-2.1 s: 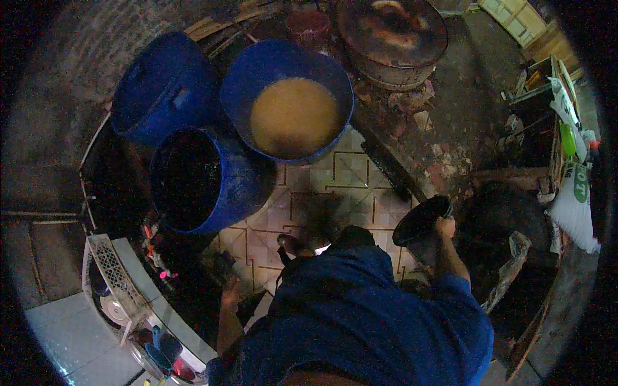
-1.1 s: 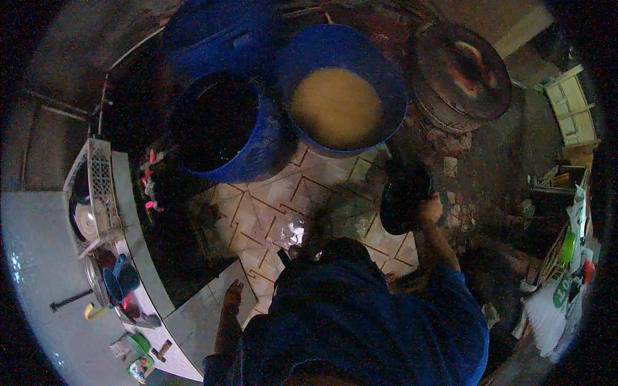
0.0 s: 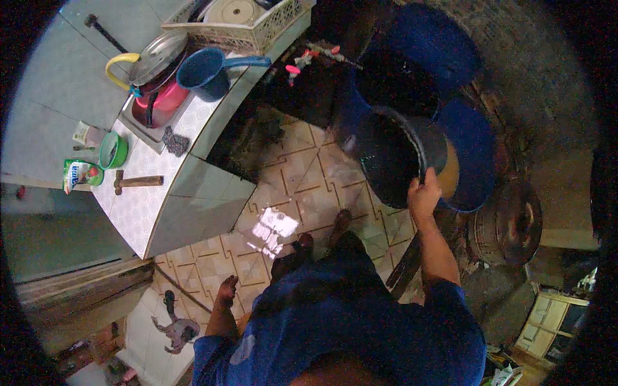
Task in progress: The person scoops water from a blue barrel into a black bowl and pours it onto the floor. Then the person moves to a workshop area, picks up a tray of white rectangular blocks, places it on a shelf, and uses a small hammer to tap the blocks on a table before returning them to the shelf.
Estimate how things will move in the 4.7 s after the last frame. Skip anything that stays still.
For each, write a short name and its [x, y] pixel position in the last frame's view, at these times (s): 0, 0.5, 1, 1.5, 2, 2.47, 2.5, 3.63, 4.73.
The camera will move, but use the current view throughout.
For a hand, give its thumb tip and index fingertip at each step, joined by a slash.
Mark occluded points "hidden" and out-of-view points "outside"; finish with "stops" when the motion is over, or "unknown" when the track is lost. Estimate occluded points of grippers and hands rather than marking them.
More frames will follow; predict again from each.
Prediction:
black plastic bucket: [401, 156] [426, 74] [398, 83] [404, 89] [400, 133] [348, 291] [348, 296] [319, 264] [407, 67]
left hand: [237, 279]/[234, 278] [247, 264]/[245, 263] [295, 287]/[293, 276] [321, 290]/[317, 289] [358, 313]/[353, 309] [385, 344]/[379, 341] [388, 346]/[381, 343] [382, 337]/[375, 336] [340, 295]/[330, 287]
right hand: [417, 179]/[424, 173] [438, 95]/[443, 92] [411, 91]/[412, 84] [429, 78]/[430, 73] [439, 124]/[433, 111] [356, 266]/[356, 262] [353, 270]/[353, 267] [339, 236]/[332, 232] [433, 65]/[435, 60]

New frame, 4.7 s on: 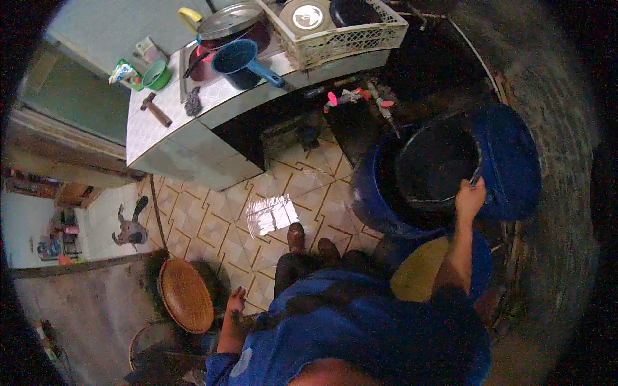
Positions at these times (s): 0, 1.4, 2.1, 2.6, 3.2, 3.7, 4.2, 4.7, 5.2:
black plastic bucket: [438, 164] [438, 66] [396, 69] [417, 69] [447, 117] [351, 173] [284, 144] [289, 160] [307, 162]
left hand: [246, 299]/[245, 287] [218, 224]/[215, 223] [224, 212]/[219, 212] [223, 212]/[220, 210] [218, 205]/[219, 200] [206, 213]/[208, 210] [198, 244]/[198, 242] [202, 241]/[202, 240] [197, 243]/[197, 232]
right hand: [466, 180]/[473, 177] [442, 71]/[450, 69] [404, 78]/[407, 74] [434, 72]/[438, 73] [478, 142]/[487, 141] [387, 190]/[398, 176] [301, 146]/[312, 140] [312, 165]/[320, 161] [339, 153]/[340, 156]

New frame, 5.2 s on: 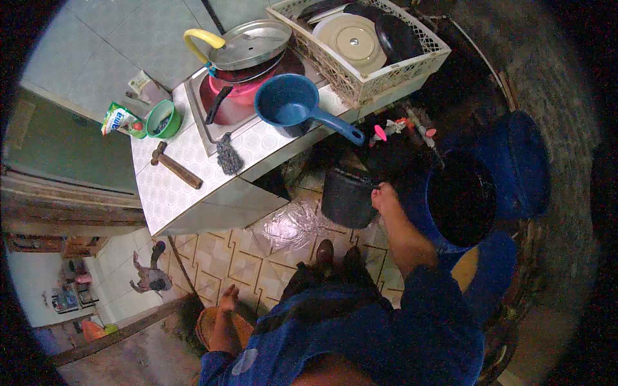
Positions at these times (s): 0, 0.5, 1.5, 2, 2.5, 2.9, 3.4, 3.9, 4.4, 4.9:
black plastic bucket: [350, 196] [370, 193] [323, 210] [328, 232] [299, 296] [284, 307] [276, 286] [333, 257] [429, 208] [485, 187]
left hand: [240, 294]/[237, 282] [246, 309]/[248, 296] [247, 306]/[248, 301] [273, 335]/[270, 331] [305, 373]/[297, 368] outside/[304, 381] [306, 383]/[299, 379] [300, 363]/[291, 354] [290, 332]/[282, 321] [272, 297]/[270, 292]
right hand: [381, 183]/[382, 185] [388, 193]/[395, 194] [340, 209]/[345, 207] [349, 229]/[353, 224] [310, 284]/[312, 283] [298, 286]/[300, 286] [306, 269]/[308, 269] [354, 243]/[356, 241] [468, 205]/[462, 191] [525, 202]/[525, 193]

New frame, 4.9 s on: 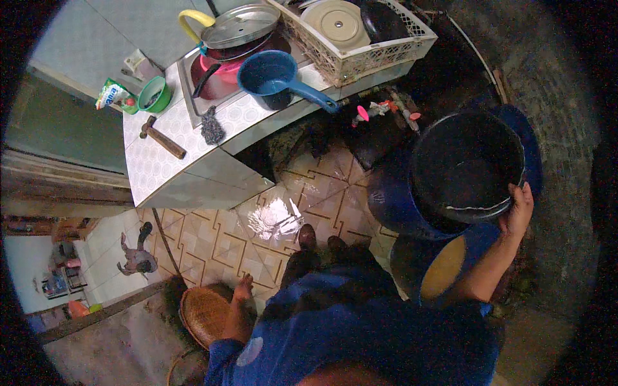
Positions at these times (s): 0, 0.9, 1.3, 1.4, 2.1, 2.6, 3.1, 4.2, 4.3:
black plastic bucket: [468, 166] [475, 114] [479, 80] [472, 80] [456, 92] [448, 93] stops
left hand: [251, 279]/[250, 273] [240, 251]/[242, 246] [246, 230]/[244, 230] [247, 233]/[245, 231] [251, 241]/[247, 235] [259, 228]/[254, 225] [239, 231]/[237, 227] [262, 237]/[263, 230] [264, 235]/[266, 228]
right hand: [512, 185]/[513, 177] [513, 144]/[516, 150] [492, 103]/[495, 111] [484, 101]/[486, 109] [456, 120]/[453, 122] [456, 156]/[455, 160] [425, 170]/[418, 170] [351, 307]/[357, 301] [349, 311]/[355, 305]

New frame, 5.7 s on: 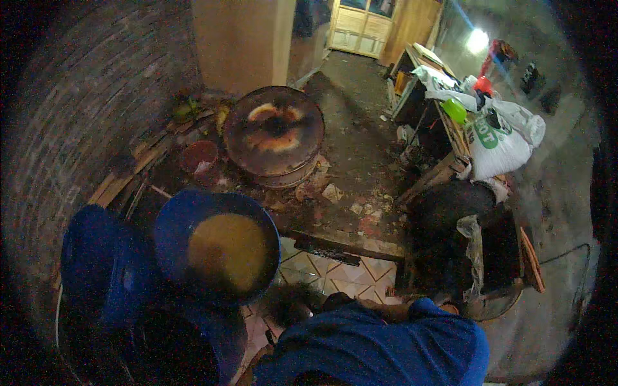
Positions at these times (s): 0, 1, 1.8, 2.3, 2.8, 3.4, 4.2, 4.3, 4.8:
left hand: [262, 313]/[264, 315] [295, 260]/[292, 266] [335, 207]/[330, 206] [393, 140]/[392, 129] [386, 121]/[387, 118] [400, 88]/[397, 89] [357, 86]/[357, 91] [357, 82]/[357, 87] [347, 79]/[343, 85]
right hand: [387, 309]/[389, 307] [375, 292]/[374, 293] [398, 244]/[397, 247] [382, 143]/[375, 151] [384, 107]/[382, 112] [408, 116]/[405, 122] [396, 134]/[397, 144] [395, 125]/[395, 135] [389, 110]/[388, 119]

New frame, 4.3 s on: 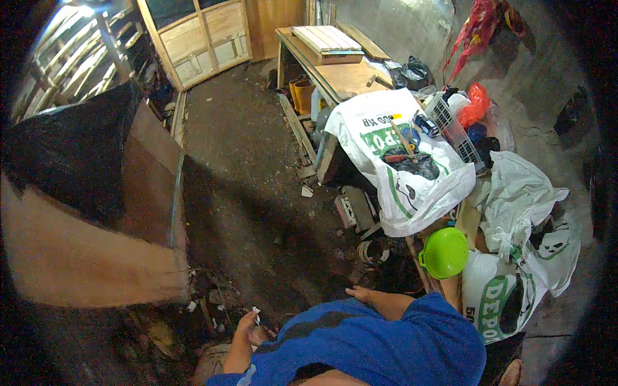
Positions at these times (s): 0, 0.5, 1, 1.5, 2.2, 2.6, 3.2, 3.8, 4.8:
left hand: [256, 314]/[262, 316] [233, 281]/[234, 283] [224, 236]/[220, 242] [218, 214]/[218, 220] [202, 164]/[203, 171] [199, 143]/[199, 150] [202, 148]/[207, 154] [187, 116]/[188, 123] [191, 118]/[194, 126]
right hand: [344, 288]/[348, 289] [320, 244]/[325, 249] [326, 220]/[331, 228] [315, 196]/[320, 200] [287, 136]/[289, 136] [288, 121]/[289, 120] [292, 112]/[291, 112] [258, 85]/[259, 85] [254, 79]/[255, 79]

